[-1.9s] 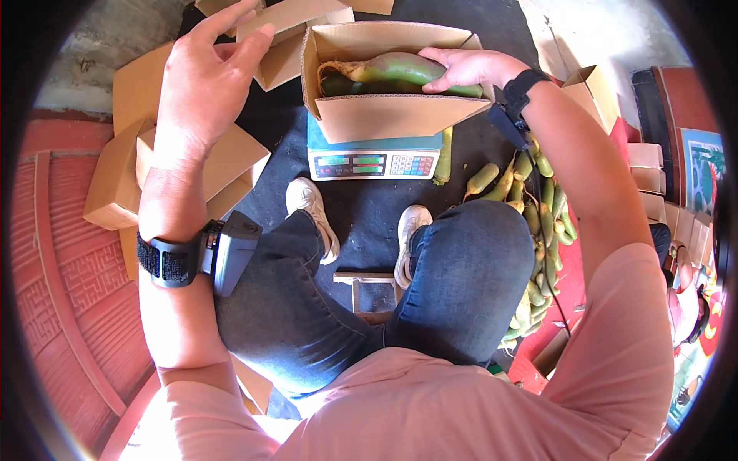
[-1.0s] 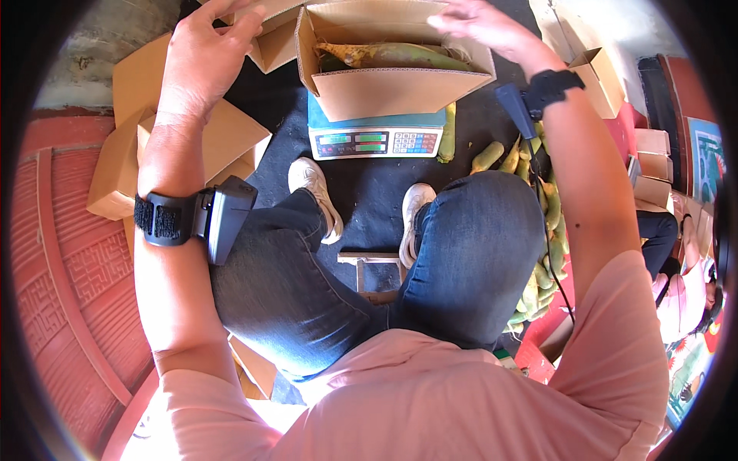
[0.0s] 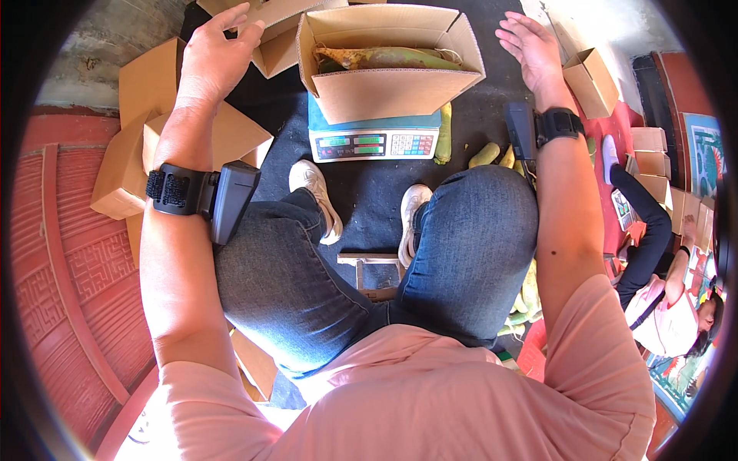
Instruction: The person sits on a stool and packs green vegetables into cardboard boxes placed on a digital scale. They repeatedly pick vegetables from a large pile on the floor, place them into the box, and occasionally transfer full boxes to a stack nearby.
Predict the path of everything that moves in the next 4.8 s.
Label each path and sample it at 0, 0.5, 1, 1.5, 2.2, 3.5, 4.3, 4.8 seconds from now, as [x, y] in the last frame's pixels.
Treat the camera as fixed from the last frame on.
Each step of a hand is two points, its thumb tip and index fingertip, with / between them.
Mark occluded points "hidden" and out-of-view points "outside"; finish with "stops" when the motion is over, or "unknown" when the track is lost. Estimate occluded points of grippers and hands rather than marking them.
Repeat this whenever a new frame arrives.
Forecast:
open cardboard box: [389, 65] [389, 65] [389, 65] [393, 59] [187, 239] [252, 349] [252, 349] hidden
open cardboard box: [221, 144] [221, 144] [221, 144] [221, 144] [221, 144] [182, 160] [381, 64] [392, 56]
green radish with yellow root: [390, 58] [390, 58] [390, 58] [391, 66] [216, 265] hidden hidden hidden
slender green radish with yellow tip: [444, 134] [444, 134] [444, 134] [444, 134] [444, 134] [444, 134] [444, 134] [440, 149]
left hand: [258, 23]/[246, 7] [203, 1]/outside [294, 54]/[278, 64] [314, 73]/[313, 85] [158, 346]/[151, 330] [191, 208]/[154, 191] [289, 66]/[285, 74] [308, 62]/[294, 61]
right hand: [512, 22]/[507, 16] [556, 18]/[552, 19] [502, 47]/[490, 25] [485, 54]/[483, 56] [252, 183]/[271, 174] [217, 159]/[222, 161] [564, 169]/[564, 159] [430, 156]/[444, 139]

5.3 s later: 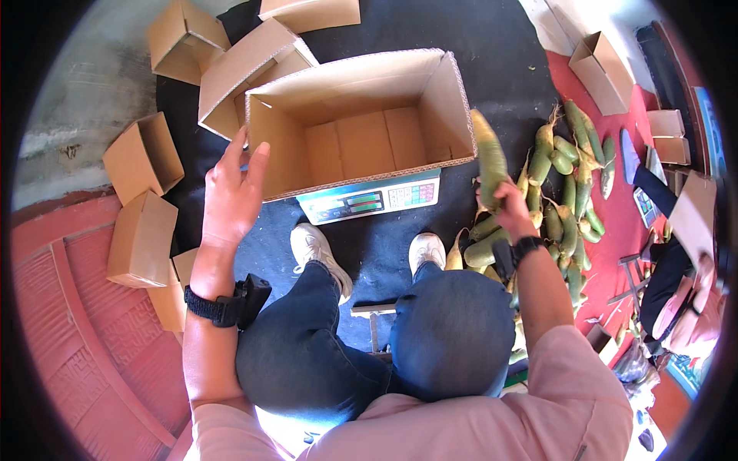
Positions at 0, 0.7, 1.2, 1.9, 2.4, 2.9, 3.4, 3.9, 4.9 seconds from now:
open cardboard box: [360, 124] [349, 135] [341, 140] [346, 142] [352, 143] [352, 143] [352, 143] [333, 133] [352, 132]
slender green radish with yellow tip: [490, 159] [340, 151] [355, 171] [362, 169] [362, 169] [362, 169] [362, 169] [362, 169] [352, 147]
thick green and yellow radish: [504, 237] [504, 237] [504, 237] [504, 237] [504, 237] [500, 238] [639, 108] [314, 131] [347, 167]
left hand: [263, 146]/[247, 129] [272, 154]/[268, 133] [270, 155]/[265, 129] [274, 152]/[264, 153] [255, 151]/[241, 136] [266, 147]/[249, 129] [271, 152]/[262, 138] [267, 159]/[265, 158] [284, 159]/[264, 120]
right hand: [496, 192]/[487, 171] [380, 160]/[370, 127] [404, 177]/[392, 162] [362, 146]/[335, 117] [503, 242]/[511, 218] [509, 254]/[495, 232] [685, 169]/[671, 91] [360, 148]/[335, 110] [376, 182]/[343, 151]

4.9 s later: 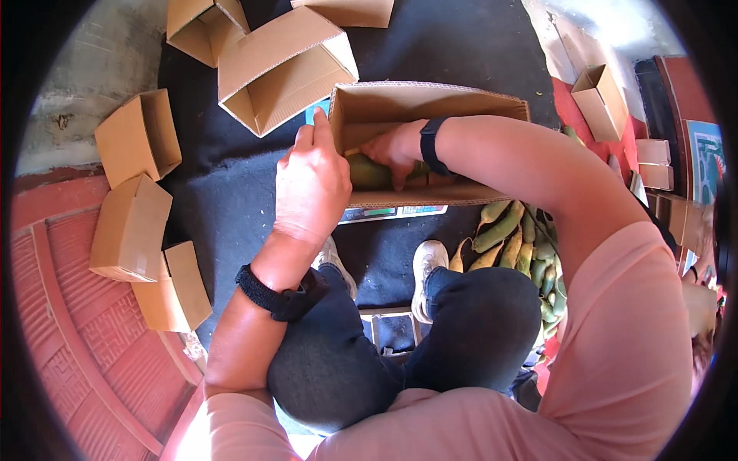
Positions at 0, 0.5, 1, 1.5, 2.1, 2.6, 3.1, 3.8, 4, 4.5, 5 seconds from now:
slender green radish with yellow tip: [380, 153] [375, 143] [361, 150] stops
thick green and yellow radish: [375, 172] [409, 166] stops
large green radish with pale root: hidden hidden hidden hidden [523, 156] [501, 196] [594, 151] [393, 135] [403, 129] [452, 194] [452, 194]
left hand: [332, 158]/[316, 113] [329, 155]/[316, 113] [323, 149]/[317, 109] [324, 153]/[318, 112] [323, 150]/[320, 111] [326, 147]/[324, 107] [331, 141]/[321, 111] stops
right hand: [401, 190]/[368, 155] [434, 177]/[409, 150] [593, 114]/[579, 76] [496, 183]/[506, 165] [514, 171]/[513, 169] [492, 208]/[511, 189] [595, 200]/[623, 163] [436, 140]/[418, 114] [434, 136]/[422, 114] [562, 157]/[568, 141] [531, 187]/[536, 169]

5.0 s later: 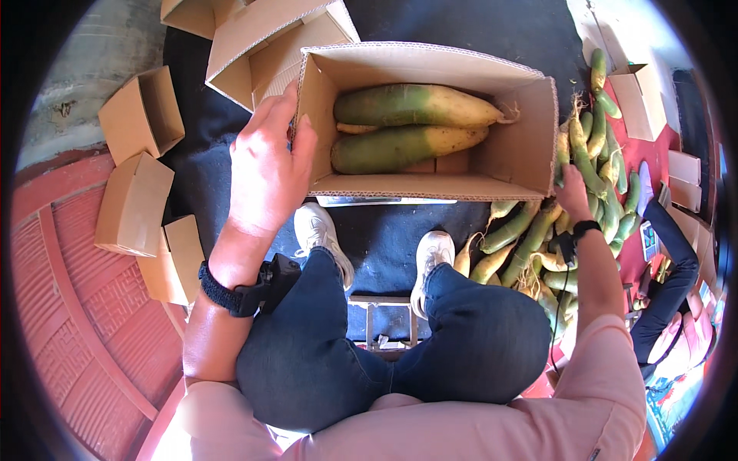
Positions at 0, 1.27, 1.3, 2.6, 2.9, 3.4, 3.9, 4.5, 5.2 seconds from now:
short green radish: [560, 181] [456, 151] [458, 152] hidden hidden hidden hidden hidden hidden
fat green radish with yellow end: [578, 229] [578, 229] [578, 229] [617, 240] [636, 154] [405, 125] [420, 135] stops
left hand: [300, 122]/[297, 87] [147, 416]/[100, 308] [144, 412]/[98, 302] [195, 193]/[180, 145] [180, 207]/[161, 160] [168, 210]/[151, 169] [184, 228]/[166, 176] [184, 202]/[165, 156] [218, 228]/[194, 165]
right hand: [556, 184]/[563, 165] [436, 159]/[405, 126] [437, 157]/[407, 125] [606, 252]/[597, 231] [624, 209]/[653, 140] [454, 149]/[437, 95] [613, 159]/[628, 145] [545, 265]/[545, 241] [603, 183]/[621, 145]

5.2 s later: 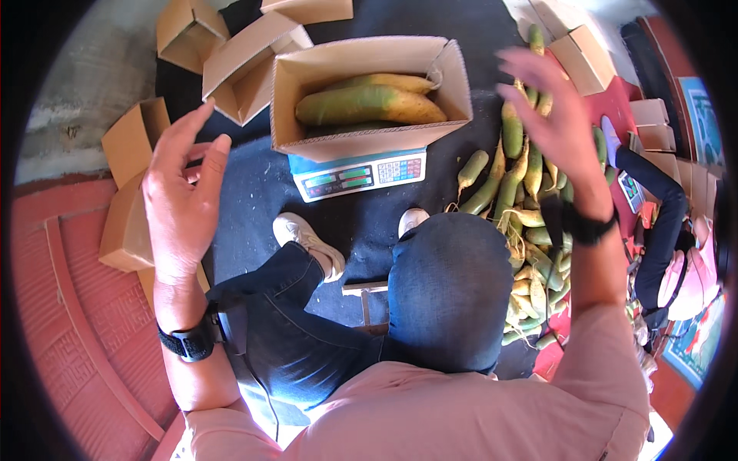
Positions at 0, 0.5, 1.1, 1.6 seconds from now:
fat green radish with yellow end: [369, 105] [347, 102] [543, 148] [493, 140]
left hand: [223, 140]/[213, 104] [236, 134]/[228, 101] [216, 133]/[212, 96] [221, 140]/[217, 109]
right hand: [507, 87]/[507, 53] [393, 100]/[359, 66] [552, 187]/[571, 158] [492, 162]/[513, 148]

